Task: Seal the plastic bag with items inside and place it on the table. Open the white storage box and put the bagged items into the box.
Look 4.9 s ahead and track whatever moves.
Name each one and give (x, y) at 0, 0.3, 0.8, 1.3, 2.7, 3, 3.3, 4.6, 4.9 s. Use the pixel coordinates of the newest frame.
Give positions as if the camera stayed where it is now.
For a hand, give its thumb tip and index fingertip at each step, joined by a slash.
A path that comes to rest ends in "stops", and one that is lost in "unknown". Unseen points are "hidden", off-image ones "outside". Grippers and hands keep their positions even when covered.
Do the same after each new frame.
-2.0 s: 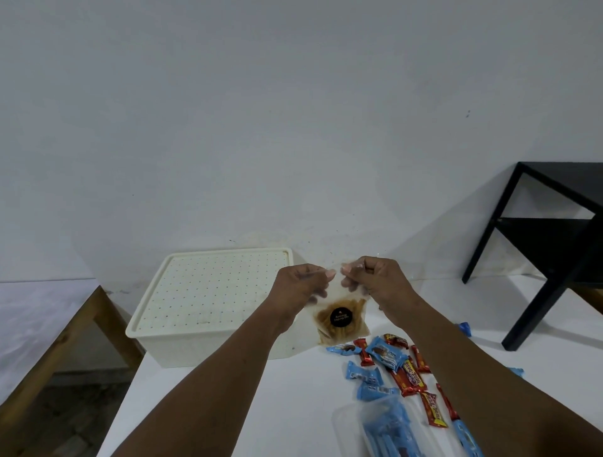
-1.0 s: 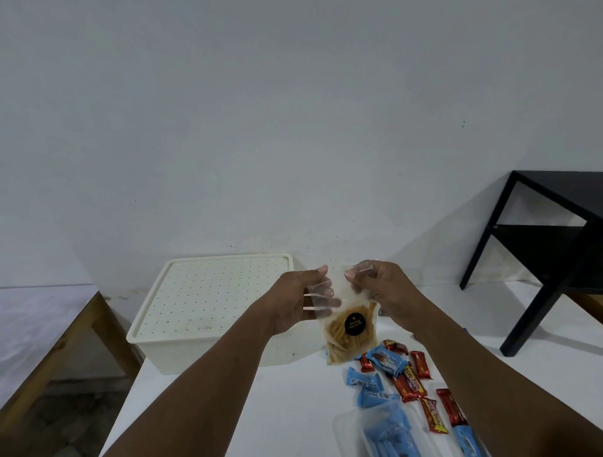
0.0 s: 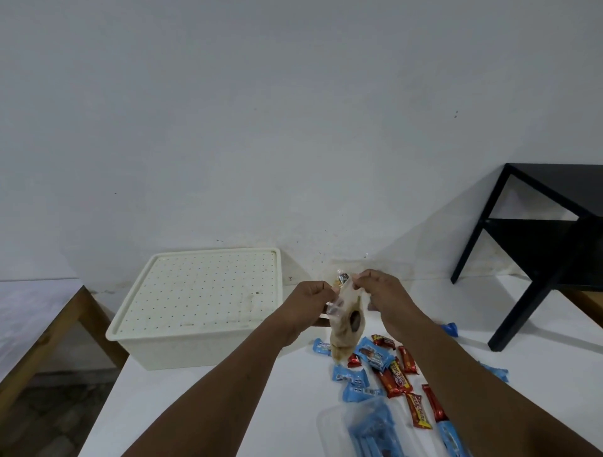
clear bag of golden snack sticks: (346, 322) (360, 306) (357, 306) (349, 292) (352, 298) stops
white perforated lid: (202, 291) (202, 291) (202, 291) (202, 291) (202, 291) (209, 290) (210, 288) outside outside
left hand: (337, 288)/(340, 302) (346, 305)/(348, 318) (352, 300)/(350, 291) (343, 283)/(338, 273) (176, 327)/(167, 318) (161, 318)/(146, 302) (155, 313)/(138, 297) outside outside
right hand: (353, 277)/(355, 287) (374, 273)/(373, 280) (370, 274)/(366, 275) (366, 268)/(363, 266) (259, 302)/(267, 294) (249, 301)/(261, 292) (252, 298)/(263, 285) outside outside

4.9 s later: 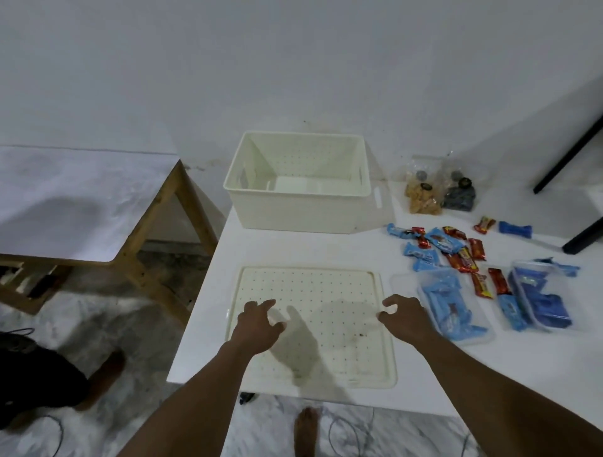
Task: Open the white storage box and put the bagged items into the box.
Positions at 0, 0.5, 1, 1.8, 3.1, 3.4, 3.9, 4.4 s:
clear bag of golden snack sticks: (426, 195) (426, 195) (426, 195) (426, 195) (364, 145) (315, 157) (312, 181) (324, 175)
clear bag of dark snacks: (461, 193) (461, 193) (461, 193) (461, 193) (419, 142) (352, 150) (334, 181) (341, 168)
left hand: (285, 322)/(272, 301) (394, 274)/(392, 262) (443, 302)/(439, 290) (442, 205)/(432, 195) (362, 159)/(371, 140) (308, 164)/(318, 150) (301, 181)/(309, 172) (327, 157)/(331, 150)
right hand: (375, 315)/(381, 308) (470, 291)/(474, 284) (485, 306)/(482, 298) (487, 200)/(486, 196) (434, 148)/(431, 141) (364, 152)/(359, 145) (338, 173)/(338, 175) (354, 137)/(352, 136)

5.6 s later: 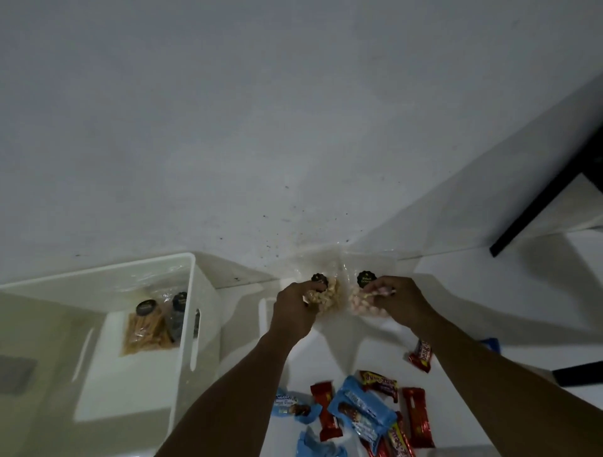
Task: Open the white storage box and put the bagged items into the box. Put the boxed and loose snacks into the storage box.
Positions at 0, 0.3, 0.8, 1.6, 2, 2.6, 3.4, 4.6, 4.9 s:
clear bag of yellow nuts: (321, 291) (270, 283) (68, 365) (130, 357) stops
clear bag of pink snacks: (367, 293) (332, 270) (125, 326) (169, 349) stops
clear tub of dark blue snacks: outside outside outside outside outside outside outside (29, 409) (39, 401)
left hand: (316, 310)/(330, 290) (253, 307)/(268, 282) (42, 391)/(41, 371) (99, 375)/(117, 350) (108, 406)/(115, 398) outside outside outside outside
right hand: (371, 304)/(365, 295) (341, 286)/(328, 277) (121, 334)/(97, 338) (138, 350)/(145, 344) (180, 409)/(181, 409) outside outside outside outside

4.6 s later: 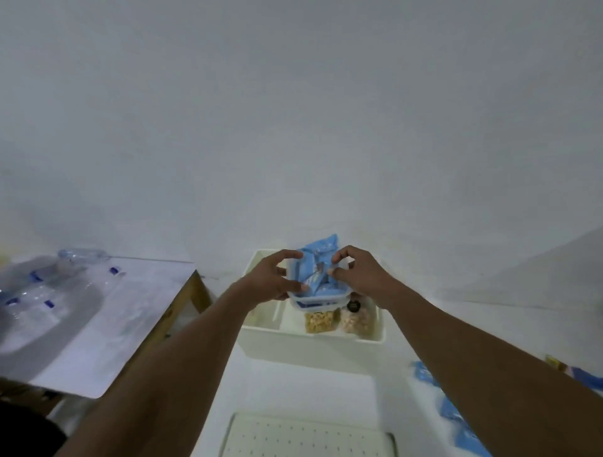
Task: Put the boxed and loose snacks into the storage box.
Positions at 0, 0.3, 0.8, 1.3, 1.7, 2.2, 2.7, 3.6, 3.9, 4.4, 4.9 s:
clear tub of light blue snacks: (318, 270) (278, 284) (279, 302) stops
clear tub of dark blue snacks: (319, 298) (277, 310) (279, 325) (281, 322) stops
handful of mostly light blue wrapped snacks: (450, 407) (450, 407) (450, 407) (450, 407) (450, 407) (461, 414) (460, 405) (465, 376) (456, 337) (364, 296) (314, 286)
handful of red and blue wrapped snacks: (503, 402) (503, 402) (503, 402) (503, 402) (503, 402) (503, 411) (505, 411) (518, 377) (502, 339) (416, 295) (353, 287)
left hand: (309, 291)/(305, 261) (272, 300)/(268, 276) (278, 312)/(270, 297) (321, 298)/(319, 280) (429, 330)/(429, 325) (497, 456)/(470, 380) (502, 429)/(479, 372) (489, 378)/(480, 360) (480, 344)/(471, 325) (373, 302)/(369, 286) (315, 285)/(312, 281)
right hand: (329, 270)/(334, 266) (286, 289)/(292, 285) (282, 309)/(283, 302) (345, 294)/(339, 290) (472, 346)/(471, 341) (519, 427)/(512, 382) (504, 409)/(495, 379) (536, 383)/(524, 364) (521, 343)/(509, 329) (428, 299)/(413, 286) (346, 287)/(339, 277)

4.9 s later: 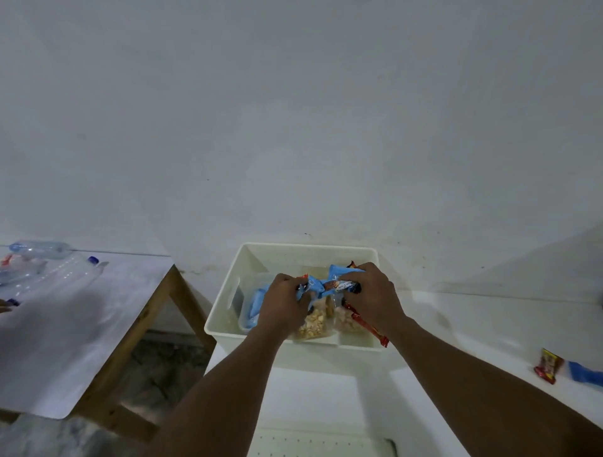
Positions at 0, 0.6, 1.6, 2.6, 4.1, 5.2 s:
handful of mostly light blue wrapped snacks: (307, 287) (315, 312) hidden hidden hidden hidden
handful of red and blue wrapped snacks: (351, 287) (342, 317) hidden hidden hidden hidden
red and yellow snack bar: outside outside outside hidden (507, 345) hidden
red snack bar: outside outside outside outside (524, 345) hidden
light blue snack bar: outside outside outside outside (568, 362) hidden
light blue snack bar: outside outside outside outside (576, 343) hidden
left hand: (311, 290)/(306, 284) (325, 318)/(322, 305) (513, 392)/(502, 376) outside (522, 351)/(516, 344) (314, 315)/(313, 306)
right hand: (345, 291)/(337, 279) (342, 316)/(337, 308) (546, 402)/(540, 391) outside (587, 373)/(579, 356) (346, 311)/(341, 307)

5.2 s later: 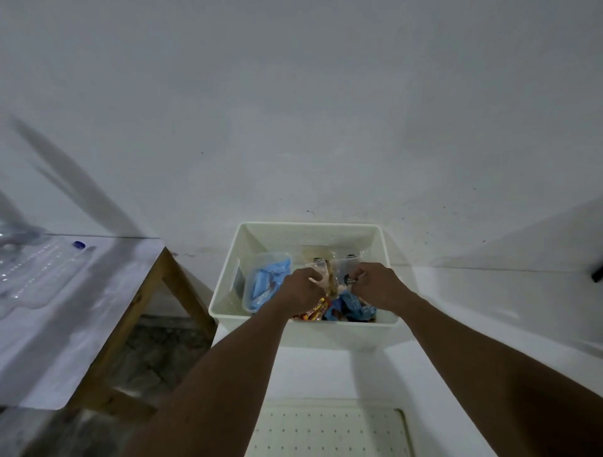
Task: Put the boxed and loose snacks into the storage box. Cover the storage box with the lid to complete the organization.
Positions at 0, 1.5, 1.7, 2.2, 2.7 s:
white perforated lid: (327, 431) outside (324, 398) (306, 287) (313, 273)
left hand: (323, 292)/(320, 283) outside outside/(215, 456) (253, 311)/(225, 295) (264, 284)/(245, 263)
right hand: (358, 287)/(351, 283) outside outside/(440, 450) (373, 308)/(381, 298) (356, 284)/(361, 268)

